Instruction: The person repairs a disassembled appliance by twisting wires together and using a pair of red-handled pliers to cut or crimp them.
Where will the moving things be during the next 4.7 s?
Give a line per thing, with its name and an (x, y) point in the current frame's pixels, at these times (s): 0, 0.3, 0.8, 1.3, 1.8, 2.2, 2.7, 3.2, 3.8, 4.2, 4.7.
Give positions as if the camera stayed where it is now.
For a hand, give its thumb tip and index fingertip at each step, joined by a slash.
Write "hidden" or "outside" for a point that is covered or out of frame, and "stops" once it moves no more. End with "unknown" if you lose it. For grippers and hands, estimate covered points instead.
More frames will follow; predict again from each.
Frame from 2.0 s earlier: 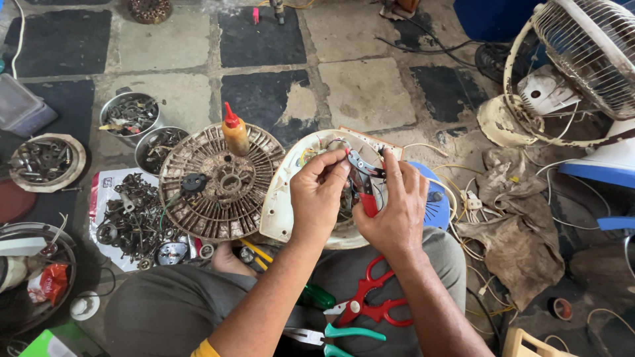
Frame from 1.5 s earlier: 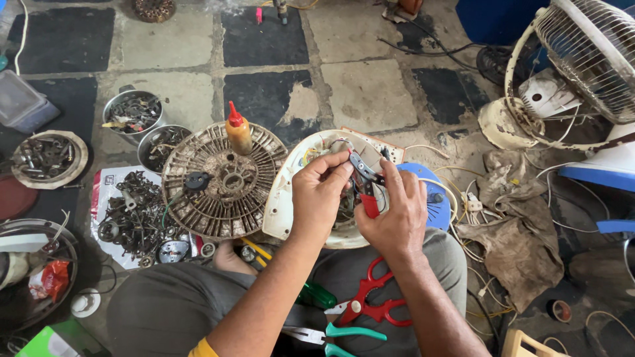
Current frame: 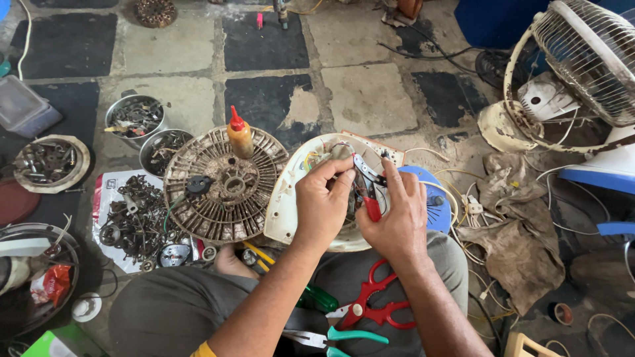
red-handled wire stripper pliers: (370, 189) (371, 190) (366, 189) (370, 190) (366, 192) (373, 192) (406, 197) (428, 177) (386, 165) stops
thin red wire: (353, 162) (353, 162) (350, 162) (350, 163) (352, 165) (355, 166) (389, 171) (357, 166) (355, 179) stops
left hand: (352, 171)/(352, 160) (349, 169)/(349, 157) (348, 171)/(348, 159) (344, 171)/(345, 160) (347, 175)/(352, 163) (348, 173)/(354, 165) (362, 176)/(382, 170) (349, 177)/(352, 153) (353, 183)/(358, 167) (350, 182)/(349, 166) (354, 182)/(360, 165)
right hand: (367, 205)/(388, 159) (367, 207)/(386, 159) (363, 209)/(385, 153) (367, 207)/(374, 167) (363, 213)/(386, 153) (368, 205)/(377, 162) (412, 232)/(391, 196) (406, 184)/(414, 160) (362, 175)/(373, 148) (367, 172)/(371, 150) (372, 174)/(373, 153)

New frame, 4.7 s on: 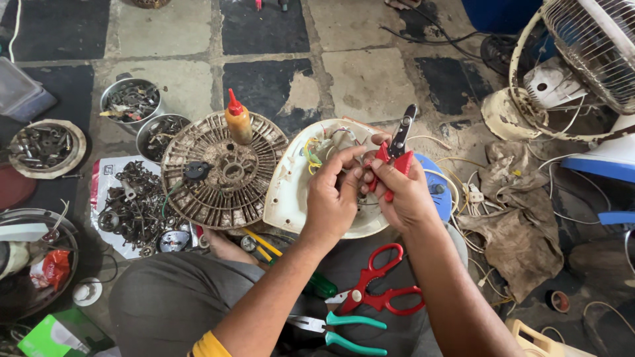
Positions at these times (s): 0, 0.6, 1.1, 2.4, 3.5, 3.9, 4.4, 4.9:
red-handled wire stripper pliers: (395, 152) (401, 150) (395, 163) (387, 161) (384, 164) (380, 164) (388, 167) (386, 167)
thin red wire: (362, 165) (376, 168) (366, 169) (366, 174) (360, 176) (358, 178) (362, 175) (356, 178)
left hand: (358, 169)/(364, 151) (368, 175)/(371, 168) (362, 170)/(360, 169) (348, 187)/(362, 177) (356, 184)/(362, 167) (357, 187)/(360, 174) (354, 182)/(357, 171) (350, 180)/(351, 179)
right hand: (377, 161)/(378, 140) (380, 167)/(385, 141) (378, 168)/(374, 150) (367, 174)/(369, 150) (364, 178)/(365, 155) (366, 176)/(364, 157) (370, 175)/(370, 154) (363, 178)/(367, 156)

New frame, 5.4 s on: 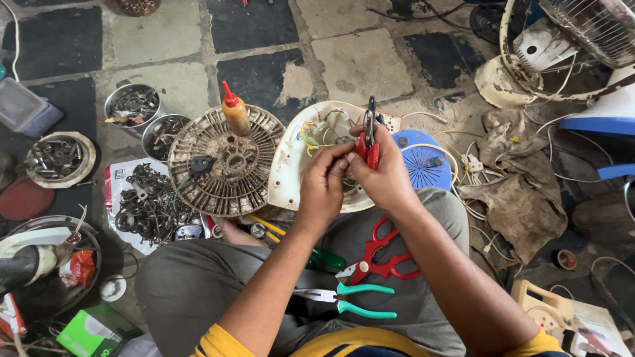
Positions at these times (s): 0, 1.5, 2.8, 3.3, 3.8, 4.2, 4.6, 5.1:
red-handled wire stripper pliers: (369, 142) (385, 134) (367, 151) (386, 144) (387, 144) (399, 135) (396, 186) (441, 167)
thin red wire: (350, 153) (353, 156) (347, 157) (357, 157) (357, 153) (367, 148) (372, 153) (363, 151)
left hand: (344, 158)/(350, 145) (342, 156)/(341, 155) (348, 161)/(331, 163) (352, 158)/(336, 161) (347, 162)/(343, 148) (359, 159)/(363, 154) (364, 159)/(366, 153) (357, 156)/(360, 149)
right hand: (351, 157)/(355, 132) (361, 149)/(371, 126) (354, 158)/(355, 134) (365, 150)/(371, 130) (371, 146)/(370, 133) (381, 152)/(383, 130) (385, 202)/(390, 150) (421, 168)/(432, 148)

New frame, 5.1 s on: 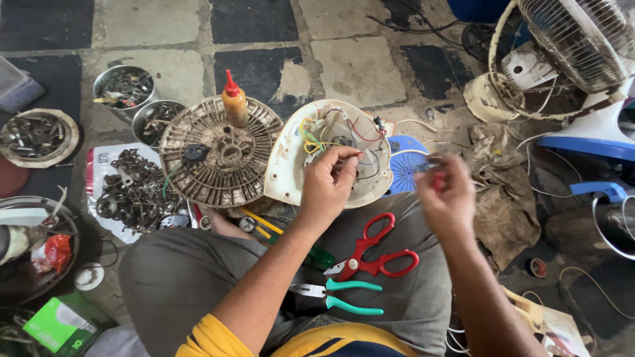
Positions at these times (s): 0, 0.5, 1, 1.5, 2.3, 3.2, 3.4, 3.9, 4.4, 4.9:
red-handled wire stripper pliers: (435, 177) (472, 217) (450, 195) (480, 213) stops
red-handled scissors: (370, 256) (370, 256) (370, 256) (372, 264) (409, 250) (414, 207) (450, 236) (440, 159) (376, 120) (429, 84)
thin red wire: (363, 156) (350, 158) (356, 153) (363, 153) (323, 143) (340, 151) (340, 151) (339, 128) (318, 126) (327, 133)
left hand: (355, 160)/(359, 153) (341, 151)/(336, 152) (337, 139)/(337, 134) (348, 134)/(348, 130) (304, 119)/(306, 117) (420, 230)/(404, 212) (451, 265)/(447, 235) (330, 118)/(337, 117) (330, 136)/(335, 134) (336, 142)/(339, 139)
right hand: (415, 176)/(426, 158) (455, 220)/(472, 209) (428, 202)/(461, 189) (371, 274)/(365, 258) (416, 269)/(416, 240) (447, 246)/(458, 215) (471, 226)/(458, 196) (416, 138)/(420, 126) (340, 136)/(354, 116) (382, 106)/(407, 88)

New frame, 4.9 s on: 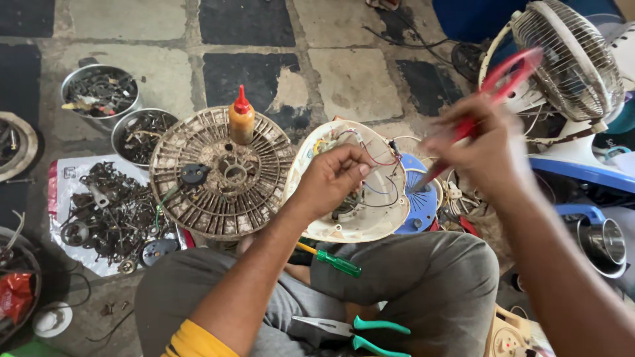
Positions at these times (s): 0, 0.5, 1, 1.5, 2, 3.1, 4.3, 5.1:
red-handled scissors: (472, 121) (478, 151) (430, 160) (421, 186) (453, 150) (458, 120) (442, 142) (439, 170)
thin red wire: (372, 168) (366, 175) (370, 172) (370, 175) (367, 178) (377, 173) (379, 185) (380, 178)
left hand: (367, 169)/(369, 166) (371, 170)/(374, 169) (368, 171)/(370, 171) (368, 170)/(369, 171) (367, 174)/(368, 173) (375, 181)/(379, 180) (376, 183)/(380, 182) (383, 178)/(386, 177)
right hand: (426, 140)/(452, 124) (424, 160)/(452, 144) (385, 176)/(404, 139) (380, 223)/(376, 178) (395, 186)/(414, 150) (402, 180)/(423, 121) (398, 192)/(415, 150) (391, 181)/(417, 171)

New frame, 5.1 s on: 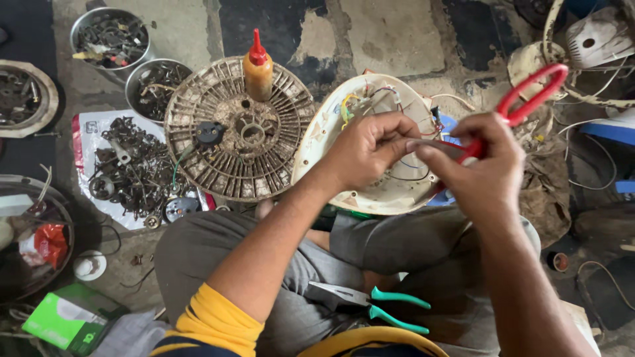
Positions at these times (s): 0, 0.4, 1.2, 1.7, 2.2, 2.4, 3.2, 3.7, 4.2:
red-handled scissors: (483, 137) (525, 141) (453, 159) (450, 142) (499, 104) (487, 103) (553, 89) (480, 98) (474, 170)
thin red wire: (414, 145) (402, 137) (404, 139) (401, 136) (402, 140) (396, 144) (386, 152) (393, 145) (403, 133)
left hand: (414, 144)/(418, 143) (403, 130)/(403, 128) (399, 130)/(401, 131) (400, 131)/(400, 130) (400, 138)/(402, 136) (396, 142)/(402, 141) (392, 139)/(392, 137) (394, 141)/(401, 139) (398, 127)/(396, 123)
right hand: (423, 148)/(455, 136) (455, 159)/(500, 120) (399, 162)/(414, 143) (402, 158)/(425, 123) (427, 136)/(457, 91) (410, 154)/(433, 108) (448, 167)/(493, 99) (410, 152)/(436, 101) (458, 146)/(475, 131)

